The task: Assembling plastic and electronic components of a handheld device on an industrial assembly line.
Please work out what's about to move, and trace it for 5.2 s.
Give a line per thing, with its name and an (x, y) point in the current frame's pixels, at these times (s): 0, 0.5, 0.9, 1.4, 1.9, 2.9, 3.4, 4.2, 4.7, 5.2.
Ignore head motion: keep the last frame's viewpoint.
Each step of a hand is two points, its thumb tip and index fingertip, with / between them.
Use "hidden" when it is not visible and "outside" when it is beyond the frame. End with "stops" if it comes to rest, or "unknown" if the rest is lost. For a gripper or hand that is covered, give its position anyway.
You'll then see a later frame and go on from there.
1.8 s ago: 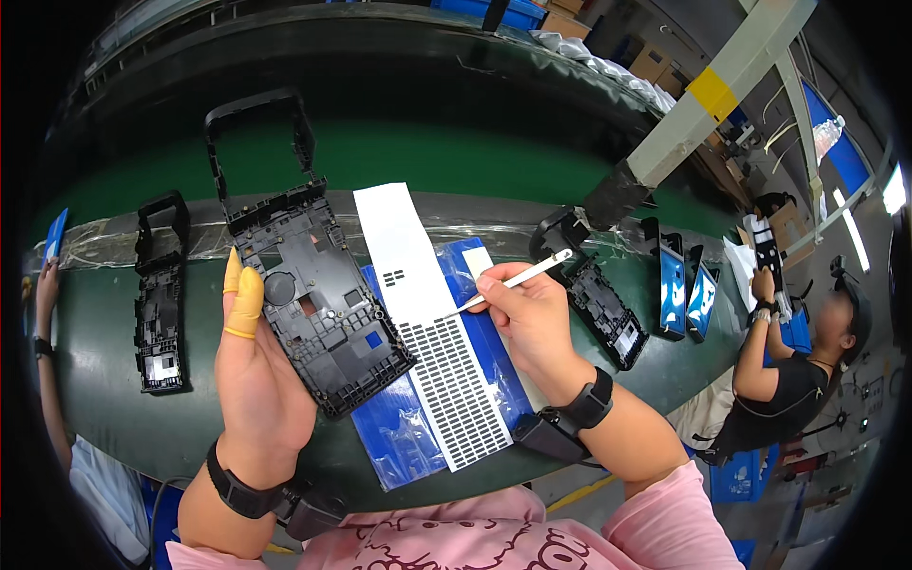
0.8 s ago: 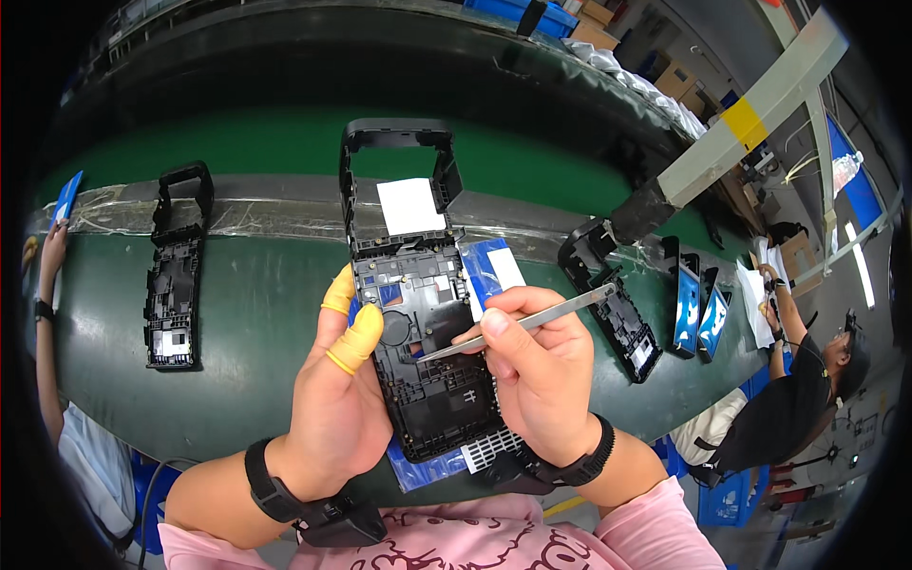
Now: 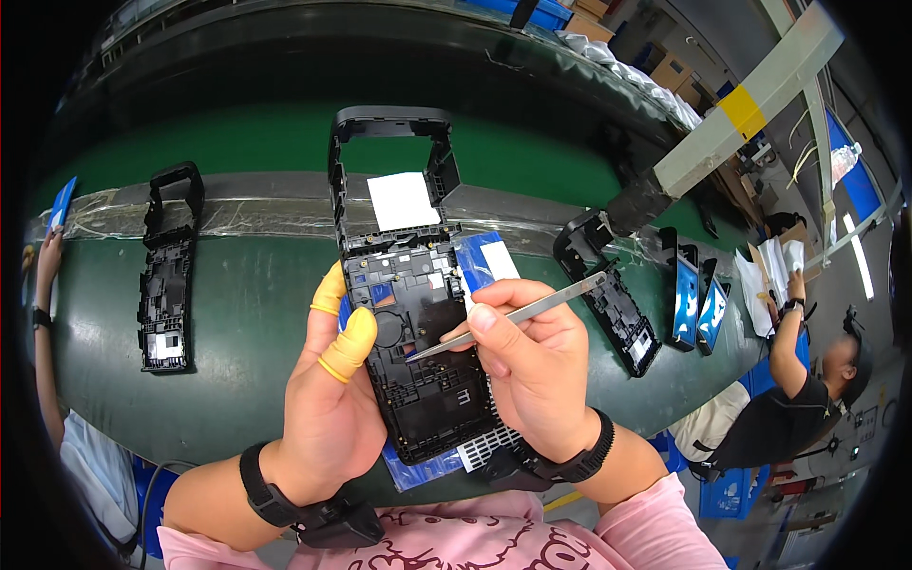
metal tweezers: (509, 318) (505, 316) (532, 296) (650, 278) (642, 329) (618, 418) (503, 276) (507, 281) (529, 335) (525, 332)
black plastic device housing: (408, 310) (408, 310) (408, 310) (411, 120) (360, 116) stops
black plastic device housing: (168, 279) (168, 279) (168, 279) (168, 279) (169, 253) (176, 199) (346, 239) (344, 234) (429, 299) (428, 306)
right hand: (483, 320)/(477, 295) (477, 316)/(472, 291) (529, 283)/(521, 268) (619, 263)/(616, 248) (668, 532)/(675, 528) (586, 425)/(558, 412) (478, 278)/(475, 280) (480, 284)/(474, 278) (508, 340)/(498, 316) (507, 338)/(498, 315)

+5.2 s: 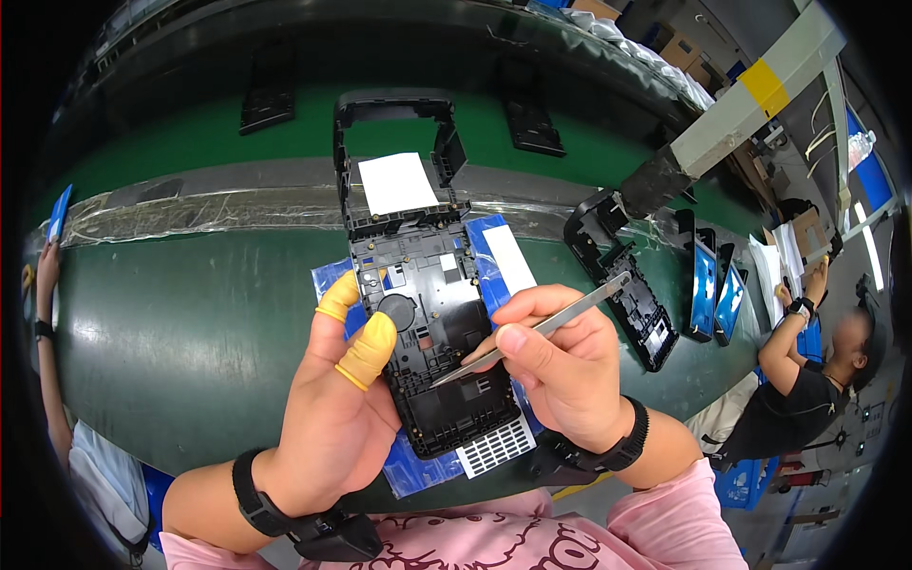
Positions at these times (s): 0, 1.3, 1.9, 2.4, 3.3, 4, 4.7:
metal tweezers: (533, 332) (513, 276) (537, 278) (533, 325) (529, 329) (615, 269) (561, 263)
black plastic device housing: (423, 302) (271, 223) (339, 252) (435, 328) (431, 330) (367, 199) hidden
black plastic device housing: (532, 118) (532, 118) (532, 118) (532, 118) (532, 118) (532, 118) (353, 103)
left hand: (380, 314)/(385, 267) (216, 224)/(224, 185) (286, 246)/(306, 210) (385, 324)/(398, 289) (383, 330)/(393, 289) (348, 198)/(358, 163) (349, 76)/(337, 78)
right hand: (512, 339)/(502, 312) (492, 274)/(486, 266) (517, 274)/(507, 258) (511, 320)/(498, 299) (508, 327)/(495, 305) (614, 253)/(599, 236) (541, 257)/(532, 245)

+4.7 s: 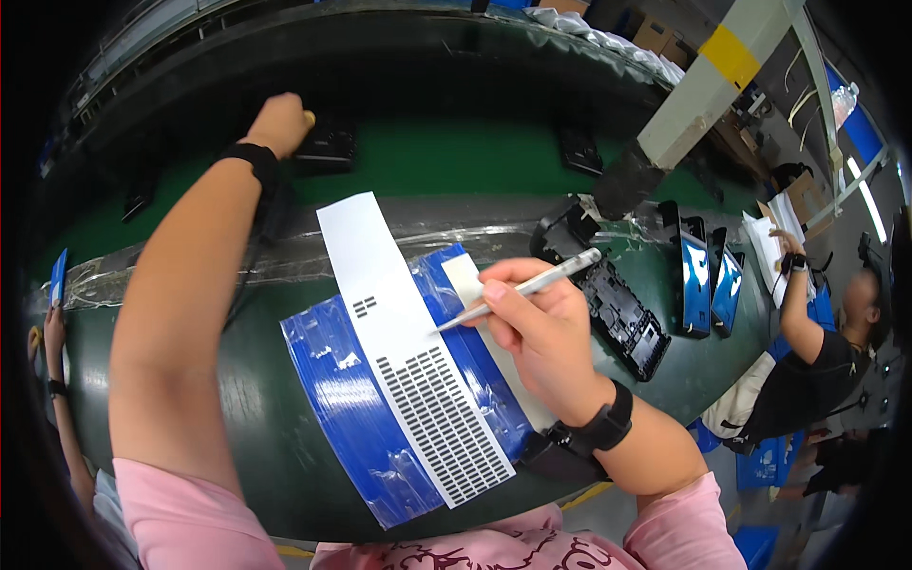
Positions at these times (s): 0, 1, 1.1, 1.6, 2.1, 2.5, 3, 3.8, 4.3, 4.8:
metal tweezers: (517, 291) (494, 296) (497, 295) (491, 367) (489, 372) (485, 375) (486, 375) (484, 374) (497, 360) (510, 296)
black plastic device housing: (323, 140) (266, 296) (267, 286) (373, 357) (354, 351) (351, 353) (350, 353) (347, 354) (355, 346) (266, 297)
left hand: (307, 119)/(296, 122) (227, 287)/(240, 266) (226, 284)/(239, 263) (338, 348)/(353, 314) (327, 351)/(337, 308) (323, 352)/(344, 310) (324, 353)/(333, 309) (323, 353)/(331, 307) (385, 425)/(327, 302) (206, 289)/(233, 255)
right hand: (494, 288)/(485, 275) (466, 303)/(459, 291) (466, 303)/(460, 291) (474, 363)/(463, 337) (469, 373)/(458, 346) (466, 379)/(455, 352) (466, 378)/(452, 349) (465, 375)/(450, 347) (494, 351)/(481, 324) (485, 298)/(478, 283)

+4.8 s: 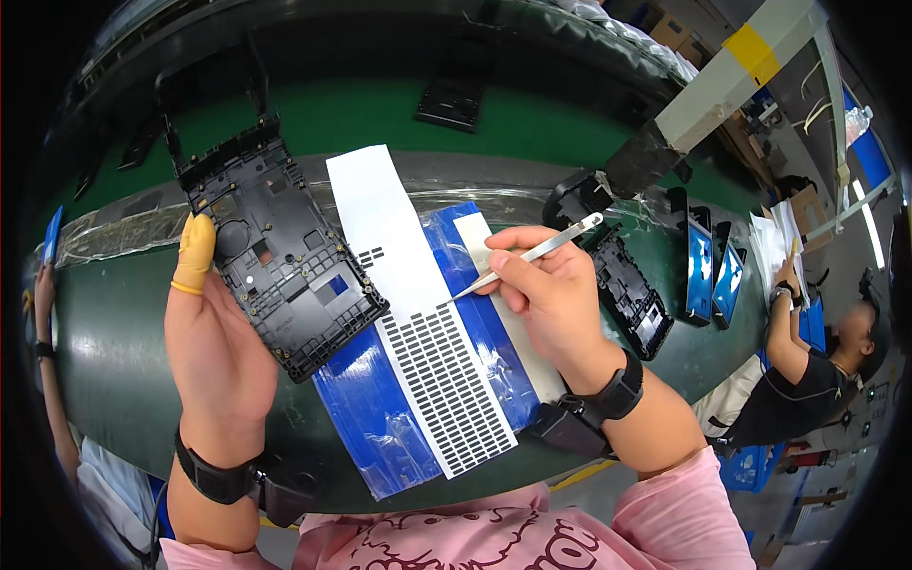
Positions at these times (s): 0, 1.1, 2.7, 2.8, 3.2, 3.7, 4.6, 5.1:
metal tweezers: (523, 258) (521, 317) (603, 247) (608, 244) (584, 256) (511, 252) (541, 254) (690, 223)
black plastic device housing: (268, 231) (410, 317) (401, 306) (399, 303) (226, 96) hidden hidden hidden
black plastic device housing: (453, 93) (453, 93) (453, 93) (453, 93) (453, 93) (300, 96) (309, 231) (451, 295)
left hand: (202, 225)/(234, 192) (358, 308)/(377, 261) (390, 350)/(361, 247) (389, 349)/(358, 241) (204, 74)/(211, 86) (280, 62)/(278, 57) (210, 239)/(239, 205) (311, 266)/(331, 232)
right hand: (497, 258)/(490, 242) (494, 314)/(482, 280) (610, 229)/(592, 206) (617, 226)/(599, 203) (576, 247)/(561, 230) (477, 259)/(472, 250) (504, 261)/(494, 242) (702, 205)/(691, 198)

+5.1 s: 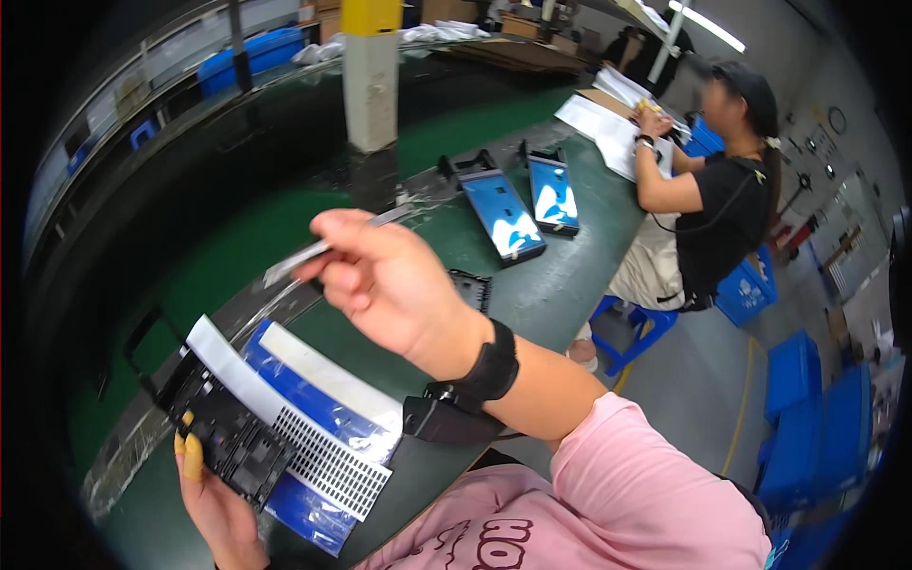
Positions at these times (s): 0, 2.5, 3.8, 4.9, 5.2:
metal tweezers: (336, 242) (540, 259) (477, 259) (522, 276) (520, 294)
black plastic device housing: (217, 425) (230, 384) (146, 400) (142, 396) (145, 392)
black housing with blue film: (499, 211) (467, 217) (431, 212) (432, 230) (434, 245)
left hand: (191, 441)/(189, 414) (121, 457)/(119, 430) (121, 469)/(126, 441) (142, 482)/(129, 459) (127, 476)/(132, 454)
right hand: (334, 219)/(322, 223) (535, 246)/(523, 253) (467, 244)/(475, 248) (491, 238)/(525, 278) (491, 259)/(536, 300)

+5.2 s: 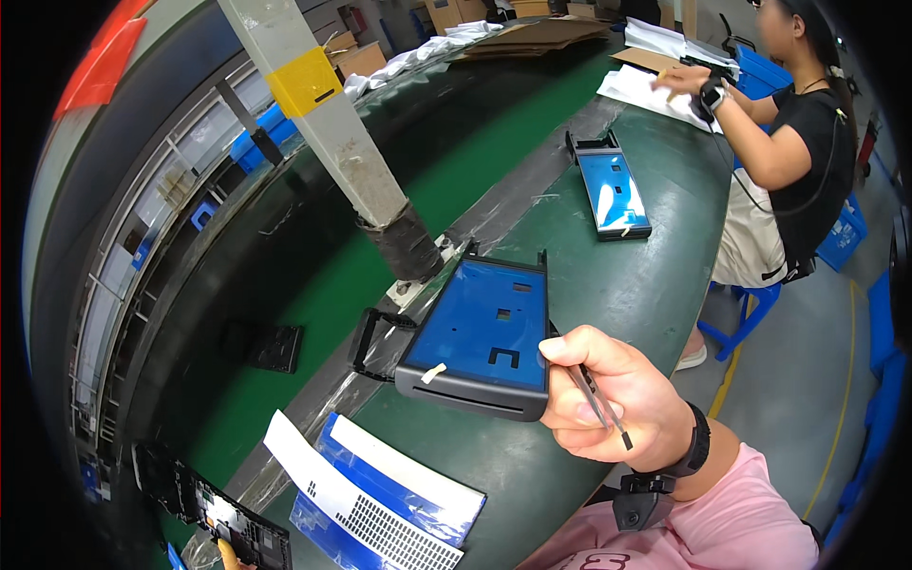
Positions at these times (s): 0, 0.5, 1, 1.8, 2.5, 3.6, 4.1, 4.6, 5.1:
metal tweezers: (590, 388) (585, 407) (583, 405) (618, 195) (311, 528) (345, 531) (347, 530) (339, 530) (349, 471)
black plastic device housing: (217, 513) (218, 515) (217, 512) (238, 512) (270, 520) (291, 534) (289, 533) (296, 525) (235, 527)
black housing with blue film: (482, 331) (475, 348) (472, 348) (572, 212) stops
left hand: (222, 544)/(228, 526) (220, 544)/(225, 522) (221, 544)/(222, 519) (225, 538)/(221, 517) (255, 534)/(252, 509) (277, 552)/(277, 510) (279, 554)/(277, 512) (329, 569)/(269, 511) (211, 544)/(207, 523)
right hand: (553, 339)/(608, 400) (549, 360)/(594, 423) (553, 373)/(580, 423) (609, 174)/(609, 183) (310, 539)/(291, 523) (345, 545)/(334, 524) (347, 544)/(335, 524) (337, 535)/(324, 513) (339, 489)/(340, 479)

